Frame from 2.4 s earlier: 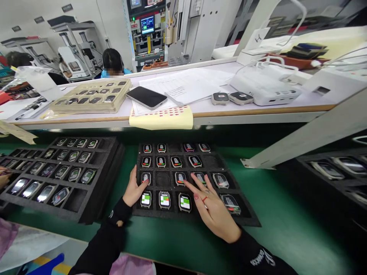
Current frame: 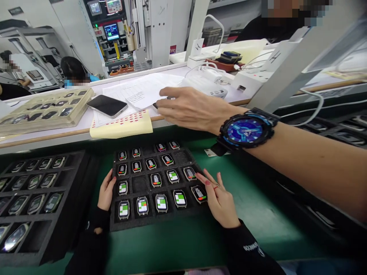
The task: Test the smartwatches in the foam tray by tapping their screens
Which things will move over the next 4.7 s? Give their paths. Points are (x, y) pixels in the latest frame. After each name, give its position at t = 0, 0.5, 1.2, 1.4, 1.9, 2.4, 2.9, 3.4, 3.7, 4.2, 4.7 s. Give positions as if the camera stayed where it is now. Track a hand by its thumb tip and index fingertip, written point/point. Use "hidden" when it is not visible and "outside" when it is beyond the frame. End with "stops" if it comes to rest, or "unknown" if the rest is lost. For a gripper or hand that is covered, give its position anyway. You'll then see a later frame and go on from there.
black foam tray of lit smartwatches: (156, 180) (156, 180) (156, 180) (155, 180) (157, 188) (158, 189) (158, 188) (158, 191) (159, 193) stops
left hand: (115, 176)/(113, 168) (115, 176)/(114, 168) (115, 176)/(114, 168) (115, 176)/(113, 169) (114, 185)/(112, 176) (115, 173)/(114, 166) (114, 174)/(114, 167) (114, 177)/(114, 169) (114, 178)/(115, 170) (115, 178)/(115, 170) (113, 182)/(114, 174)
right hand: (206, 183)/(194, 174) (207, 181)/(197, 170) (206, 193)/(205, 171) (205, 193)/(204, 171) (212, 203)/(210, 181) (207, 191)/(207, 171) (213, 184)/(209, 175) (214, 188)/(209, 179) (218, 191)/(213, 181) (219, 194)/(216, 182) (220, 199)/(217, 186)

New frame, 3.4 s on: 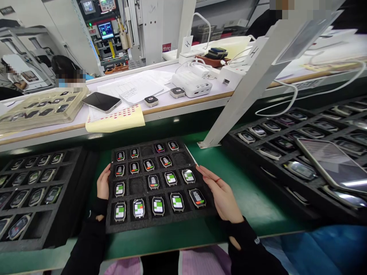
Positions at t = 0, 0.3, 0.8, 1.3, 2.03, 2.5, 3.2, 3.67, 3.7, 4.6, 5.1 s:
right hand: (202, 175)/(199, 167) (206, 177)/(203, 169) (207, 180)/(206, 170) (208, 184)/(207, 174) (183, 168)/(175, 157) (177, 170)/(166, 164) (153, 178)/(146, 174) (143, 180)/(135, 177) (141, 180)/(134, 176) (135, 165)/(131, 158) (153, 161)/(148, 156)

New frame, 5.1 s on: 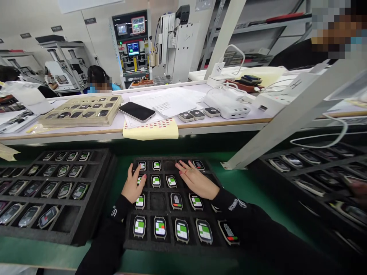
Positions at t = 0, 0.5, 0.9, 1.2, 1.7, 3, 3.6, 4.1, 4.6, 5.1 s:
black foam tray of lit smartwatches: (176, 199) (176, 199) (176, 199) (176, 199) (176, 199) (170, 191) (176, 191) stops
left hand: (145, 176)/(141, 165) (128, 169)/(130, 164) (128, 169)/(131, 164) (128, 169)/(131, 164) (129, 171)/(132, 167) unknown
right hand: (179, 173)/(172, 167) (193, 171)/(185, 166) (211, 173)/(203, 161) (209, 173)/(200, 164) (222, 179)/(217, 168) (236, 191)/(225, 183) (232, 206)/(230, 219) (229, 205)/(224, 215) (230, 207)/(227, 217) (228, 211)/(221, 213)

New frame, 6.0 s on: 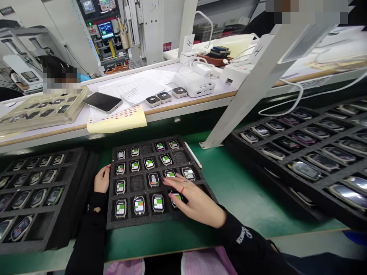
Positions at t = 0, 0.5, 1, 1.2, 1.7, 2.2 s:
right hand: (173, 193)/(163, 180) (165, 189)/(159, 173) (217, 173)/(209, 160) (247, 173)/(237, 159) (218, 178)/(214, 169) (212, 178)/(208, 170)

